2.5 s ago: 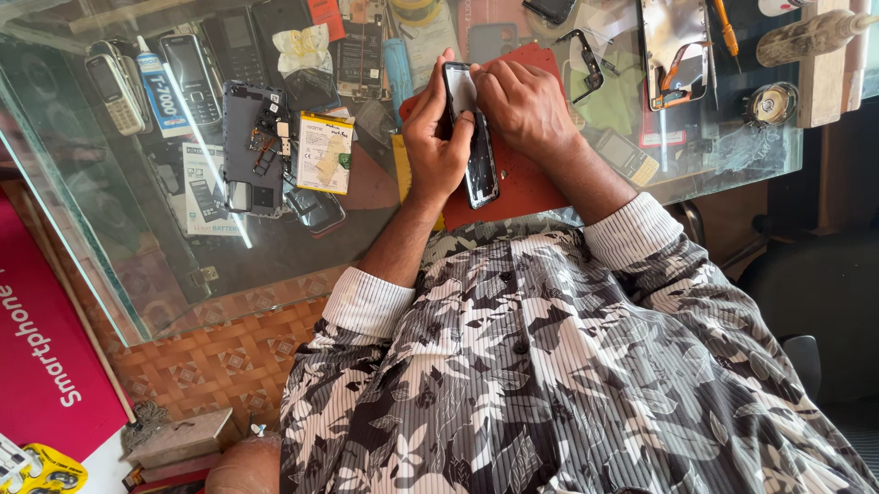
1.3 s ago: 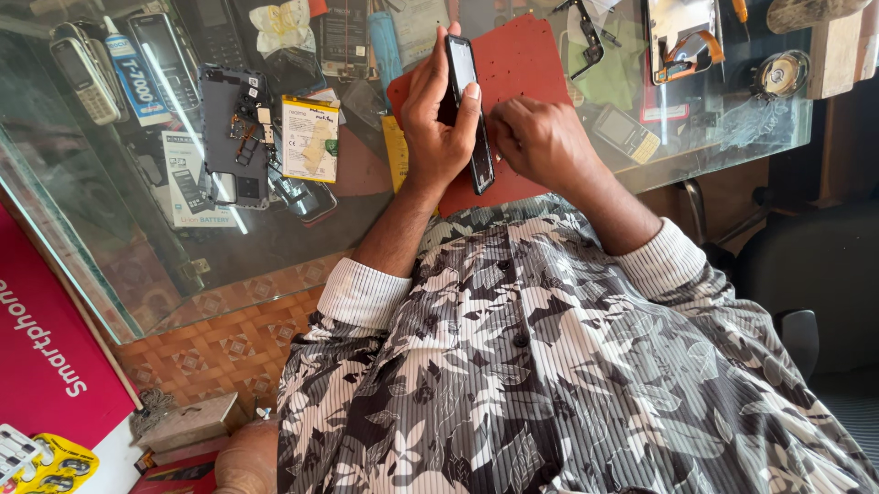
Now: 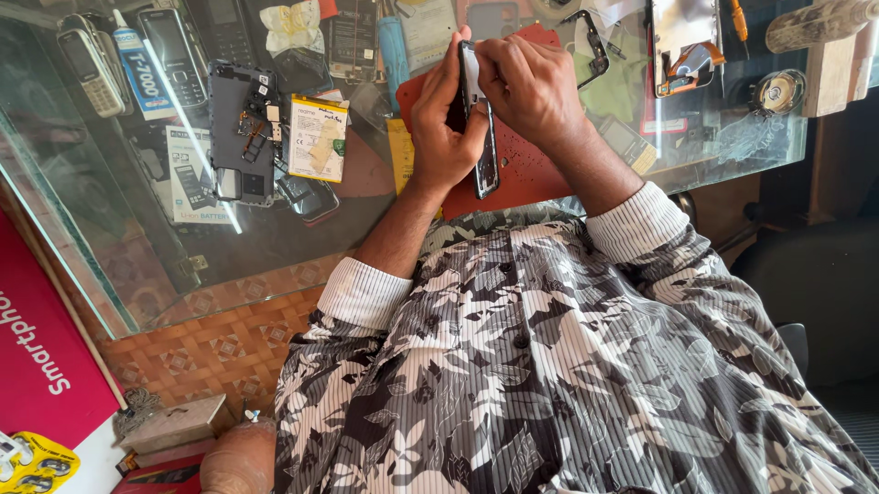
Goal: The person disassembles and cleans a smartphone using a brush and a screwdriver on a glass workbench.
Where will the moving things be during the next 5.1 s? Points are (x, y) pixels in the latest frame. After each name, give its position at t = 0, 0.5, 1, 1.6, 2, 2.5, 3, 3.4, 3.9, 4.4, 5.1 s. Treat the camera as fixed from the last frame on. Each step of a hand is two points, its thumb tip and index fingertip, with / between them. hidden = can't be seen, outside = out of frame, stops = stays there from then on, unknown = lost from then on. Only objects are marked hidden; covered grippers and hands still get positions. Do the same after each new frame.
smartphone frame with black rim: (478, 119) (479, 120) (479, 120) (480, 117) (480, 118) (482, 120) (482, 123) (464, 117) (447, 129) (445, 146) (452, 156)
small pale scraping pick: hidden hidden hidden hidden hidden hidden (506, 187) (507, 165) (506, 158) hidden hidden
left hand: (475, 106)/(454, 33) (472, 110)/(454, 35) (474, 108)/(454, 34) (470, 109)/(453, 34) (474, 106)/(455, 33) (478, 104)/(453, 35) (476, 110)/(458, 41) (459, 118)/(429, 71) (466, 159)/(441, 86) (474, 157)/(450, 112) (477, 162)/(458, 122)
right hand: (481, 56)/(486, 49) (478, 57)/(484, 51) (482, 61)/(485, 53) (490, 67)/(494, 52) (496, 74)/(508, 72) (510, 170)/(516, 164) (515, 199)/(520, 193) (516, 161)/(520, 155) (521, 144)/(528, 140) (505, 124)/(513, 124) (507, 132)/(513, 126)

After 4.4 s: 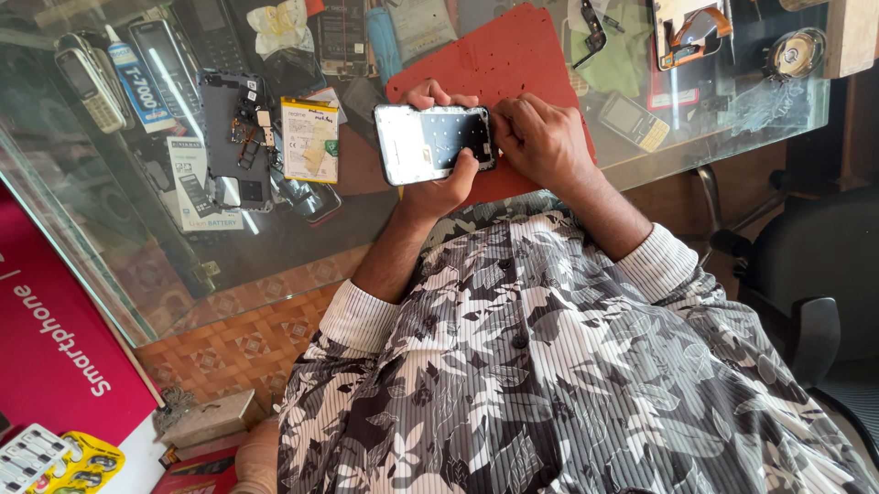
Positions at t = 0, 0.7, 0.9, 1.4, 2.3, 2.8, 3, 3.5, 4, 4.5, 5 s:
smartphone frame with black rim: (435, 143) (443, 152) (443, 150) (443, 151) (443, 150) (444, 150) (444, 151) (442, 149) (434, 128) (438, 107) (439, 88)
left hand: (467, 152)/(438, 107) (470, 158)/(446, 117) (469, 156)/(447, 114) (469, 158)/(447, 116) (470, 157)/(447, 113) (469, 156)/(447, 114) (469, 156)/(447, 114) (468, 157)/(449, 103) (465, 133)/(441, 97) (469, 125)/(453, 118) (464, 121)/(424, 84)
right hand: (497, 116)/(505, 115) (500, 124)/(505, 118) (502, 129)/(506, 125) (502, 126)/(507, 122) (496, 114)/(504, 109) (500, 121)/(506, 119) (499, 121)/(504, 118) (502, 128)/(505, 123) (497, 121)/(505, 118) (501, 121)/(504, 117) (505, 139)/(509, 132)

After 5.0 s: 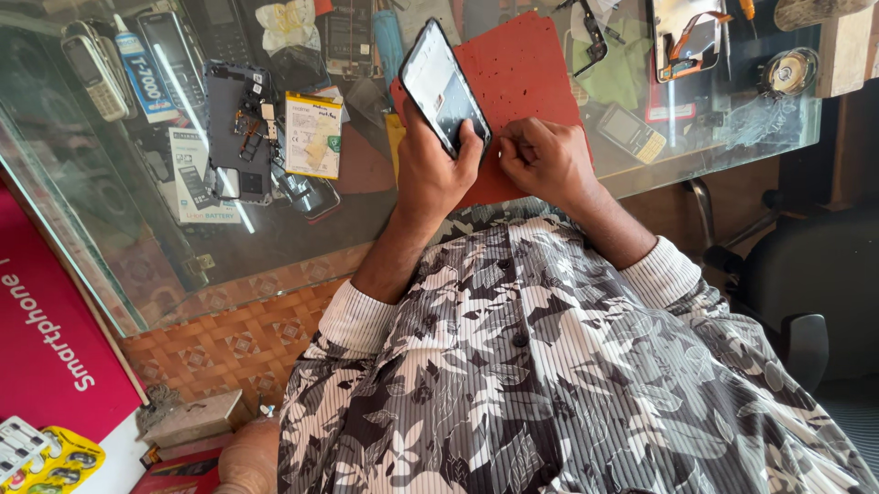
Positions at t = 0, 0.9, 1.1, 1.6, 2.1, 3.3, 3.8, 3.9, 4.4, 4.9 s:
left hand: (468, 124)/(430, 86) (467, 115)/(440, 75) (468, 117)/(446, 82) (469, 113)/(447, 83) (469, 112)/(449, 87) (469, 109)/(450, 80) (470, 111)/(447, 73) (470, 109)/(448, 73) (470, 111)/(441, 62) (471, 113)/(437, 66)
right hand: (508, 143)/(512, 136) (509, 149)/(512, 144) (513, 164)/(515, 158) (513, 165)/(516, 159) (513, 162)/(516, 157) (508, 157)/(511, 149) (505, 145)/(506, 138) (503, 140)/(508, 136) (486, 43)/(490, 37) (470, 32)/(474, 26)

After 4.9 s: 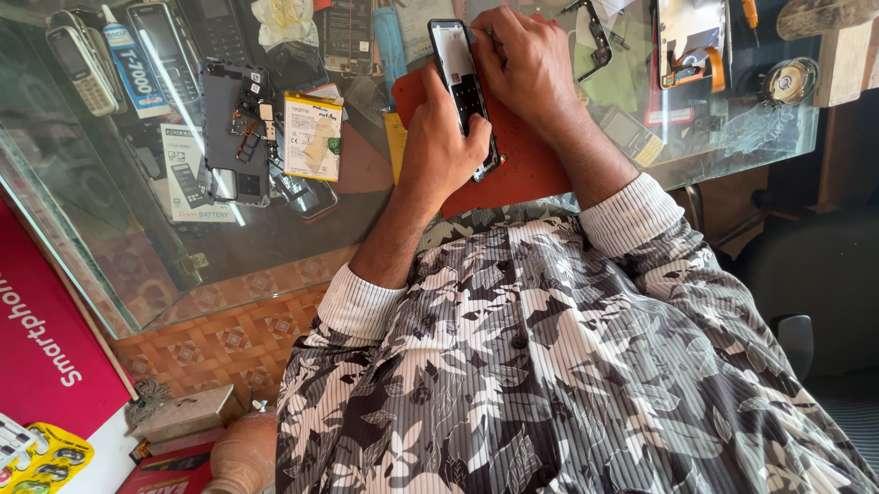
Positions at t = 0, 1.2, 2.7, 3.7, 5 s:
green toothbrush: hidden hidden hidden (494, 100) (500, 132)
right hand: (477, 33)/(481, 27) (538, 150)/(538, 146) unknown

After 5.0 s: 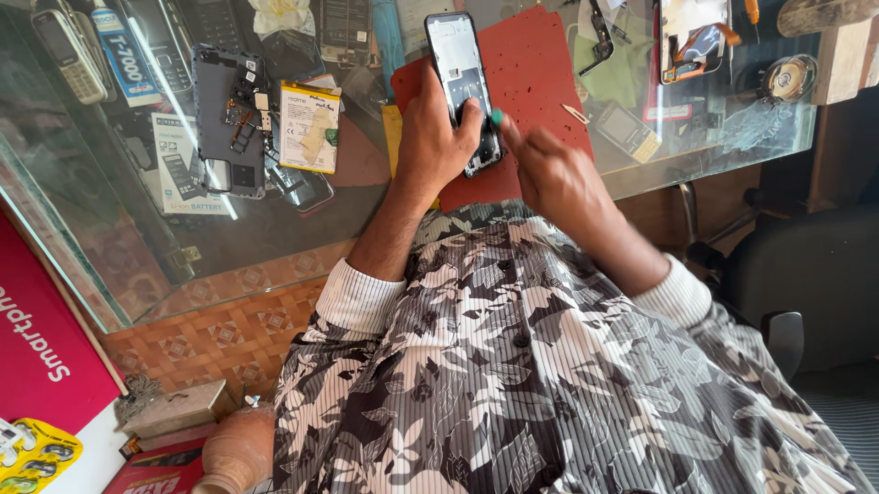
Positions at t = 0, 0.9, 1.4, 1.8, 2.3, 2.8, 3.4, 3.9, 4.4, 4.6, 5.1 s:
smartphone frame with black rim: (463, 92) (451, 77) (450, 79) (450, 76) (453, 70) (450, 72) (452, 71) (450, 71) (452, 70) (452, 70) (457, 77)
green toothbrush: (501, 125) (508, 142) (523, 127) (516, 116) (482, 60) (509, 133) (483, 83) outside (519, 135) (508, 69) (500, 138)
left hand: (474, 99)/(451, 56) (466, 90)/(429, 54) (464, 92)/(428, 54) (465, 87)/(428, 48) (464, 80)/(442, 48) (461, 79)/(442, 51) (460, 79)/(441, 47) (461, 78)/(441, 46) (462, 76)/(443, 47) (464, 77)/(441, 43) (468, 84)/(450, 52)
right hand: (521, 159)/(503, 117) (530, 179)/(509, 135) (544, 167)/(522, 120) (538, 160)/(519, 114) (498, 94)/(485, 51) (537, 163)/(511, 121) (509, 114)/(488, 72) (476, 43)/outside (551, 166)/(519, 122) (538, 109)/(514, 59) (531, 170)/(504, 126)

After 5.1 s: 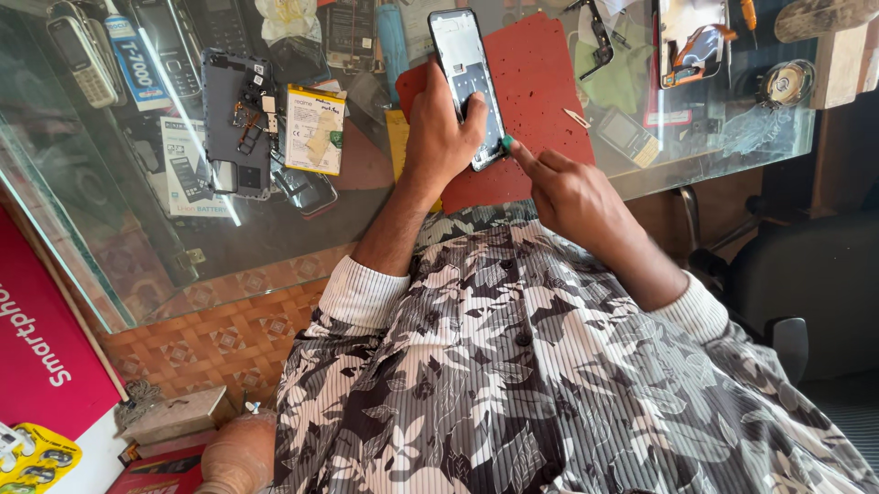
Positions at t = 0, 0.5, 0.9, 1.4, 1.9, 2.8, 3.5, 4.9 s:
smartphone frame with black rim: (467, 88) (472, 90) (473, 85) (474, 87) (475, 86) (484, 85) stops
green toothbrush: (511, 147) (494, 66) (509, 107) (513, 122) (637, 88) (605, 93) stops
left hand: (477, 94)/(461, 63) (482, 94)/(466, 64) (481, 91)/(467, 58) (484, 90)/(469, 63) (485, 92)/(469, 63) (492, 96)/(459, 46) stops
right hand: (539, 178)/(513, 135) (511, 105)/(496, 61) (530, 144)/(510, 99) (535, 154)/(513, 113) (607, 126)/(614, 105) (513, 33)/(512, 25) (516, 68)/(510, 58) (511, 27)/(514, 27)

